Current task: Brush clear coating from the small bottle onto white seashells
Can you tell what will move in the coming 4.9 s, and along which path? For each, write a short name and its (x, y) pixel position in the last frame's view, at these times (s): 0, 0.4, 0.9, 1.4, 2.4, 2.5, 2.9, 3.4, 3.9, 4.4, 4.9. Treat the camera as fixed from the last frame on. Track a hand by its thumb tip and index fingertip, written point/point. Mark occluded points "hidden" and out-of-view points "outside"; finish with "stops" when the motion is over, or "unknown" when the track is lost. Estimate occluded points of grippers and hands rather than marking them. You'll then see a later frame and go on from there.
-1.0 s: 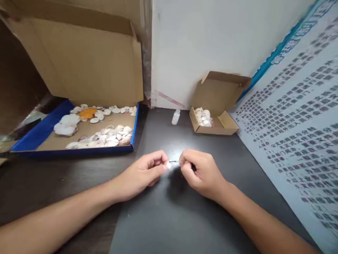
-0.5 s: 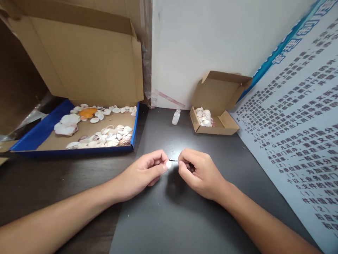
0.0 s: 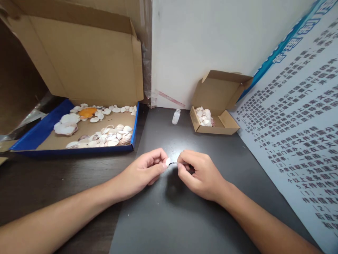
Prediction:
left hand: (171, 164)/(165, 169) (172, 165)/(164, 170) (171, 166)/(164, 170) (170, 165)/(165, 169) (167, 160)/(164, 163) stops
right hand: (182, 167)/(185, 174) (183, 164)/(185, 171) (182, 165)/(185, 172) (182, 165)/(184, 171) (179, 162)/(180, 170) (180, 161)/(181, 169) (179, 162)/(181, 169) (179, 166)/(181, 172) (180, 165)/(181, 172) (176, 166)/(178, 173) (177, 163)/(175, 170)

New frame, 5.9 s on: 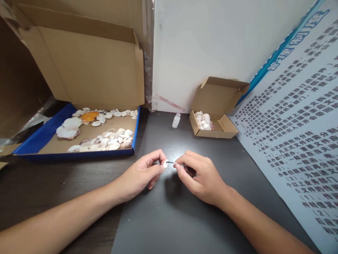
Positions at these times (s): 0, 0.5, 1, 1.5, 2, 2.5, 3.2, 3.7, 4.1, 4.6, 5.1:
small black-handled brush: (177, 164) (179, 161) (178, 167) (178, 167) (189, 116) (183, 111) (182, 114) (181, 115) (182, 114) (182, 113) (190, 112)
left hand: (169, 165)/(163, 169) (168, 166)/(163, 169) (167, 167)/(163, 169) (168, 166)/(163, 169) (169, 167)/(163, 170) (169, 169)/(162, 172) (167, 170)/(161, 172) (166, 171)/(161, 173) (165, 173)/(161, 173) (165, 175)/(162, 175) (165, 166)/(160, 166)
right hand: (178, 166)/(177, 172) (179, 164)/(178, 169) (180, 169)/(177, 174) (181, 169)/(178, 174) (189, 116)/(185, 121) (185, 110)/(187, 114) (180, 118)/(182, 113) (179, 117)/(181, 113) (182, 115)/(182, 113) (183, 115)/(183, 113) (190, 116)/(192, 115)

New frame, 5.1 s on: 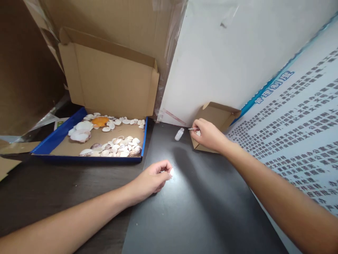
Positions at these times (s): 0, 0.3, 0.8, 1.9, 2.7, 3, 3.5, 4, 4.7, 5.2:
small black-handled brush: (194, 129) (193, 160) (185, 173) (183, 174) (183, 175) stops
right hand: (194, 132)/(195, 132) (193, 161)/(194, 164) (185, 176)/(185, 180) (182, 173)/(180, 181) (182, 174)/(182, 183) (183, 176)/(182, 184) stops

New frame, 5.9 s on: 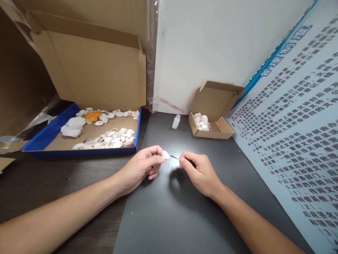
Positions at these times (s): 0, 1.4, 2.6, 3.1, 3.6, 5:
left hand: (169, 157)/(162, 160) (170, 159)/(166, 162) (171, 159)/(167, 163) (171, 159)/(166, 163) (170, 160)/(166, 163) (171, 161)/(164, 166)
right hand: (181, 160)/(184, 171) (176, 163)/(176, 171) (176, 164)/(178, 170) (178, 160)/(180, 166) (176, 163)/(178, 170) (177, 163)/(178, 169)

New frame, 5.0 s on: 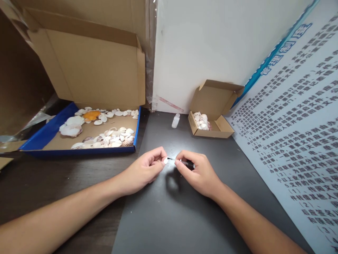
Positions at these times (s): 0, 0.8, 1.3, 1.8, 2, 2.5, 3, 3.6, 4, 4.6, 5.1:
right hand: (177, 162)/(178, 168) (179, 162)/(181, 169) (176, 166)/(178, 172) (174, 169)/(176, 174) (176, 167)/(178, 173) (177, 161)/(179, 168) (175, 167)/(176, 172) (176, 167)/(177, 173) (176, 167)/(176, 172) (176, 166)/(176, 172) (179, 160)/(180, 168)

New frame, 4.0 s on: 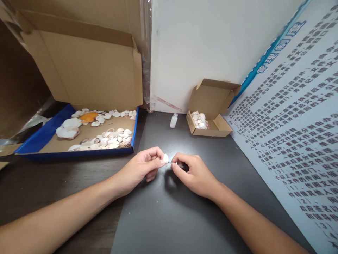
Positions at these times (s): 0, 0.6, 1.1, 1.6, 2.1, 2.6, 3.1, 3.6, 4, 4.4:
right hand: (174, 167)/(174, 172) (174, 166)/(174, 172) (176, 160)/(178, 167) (175, 167)/(176, 173) (175, 164)/(176, 170) (177, 161)/(179, 168) (174, 164)/(177, 171) (176, 161)/(176, 167) (175, 162)/(177, 169) (175, 165)/(176, 171)

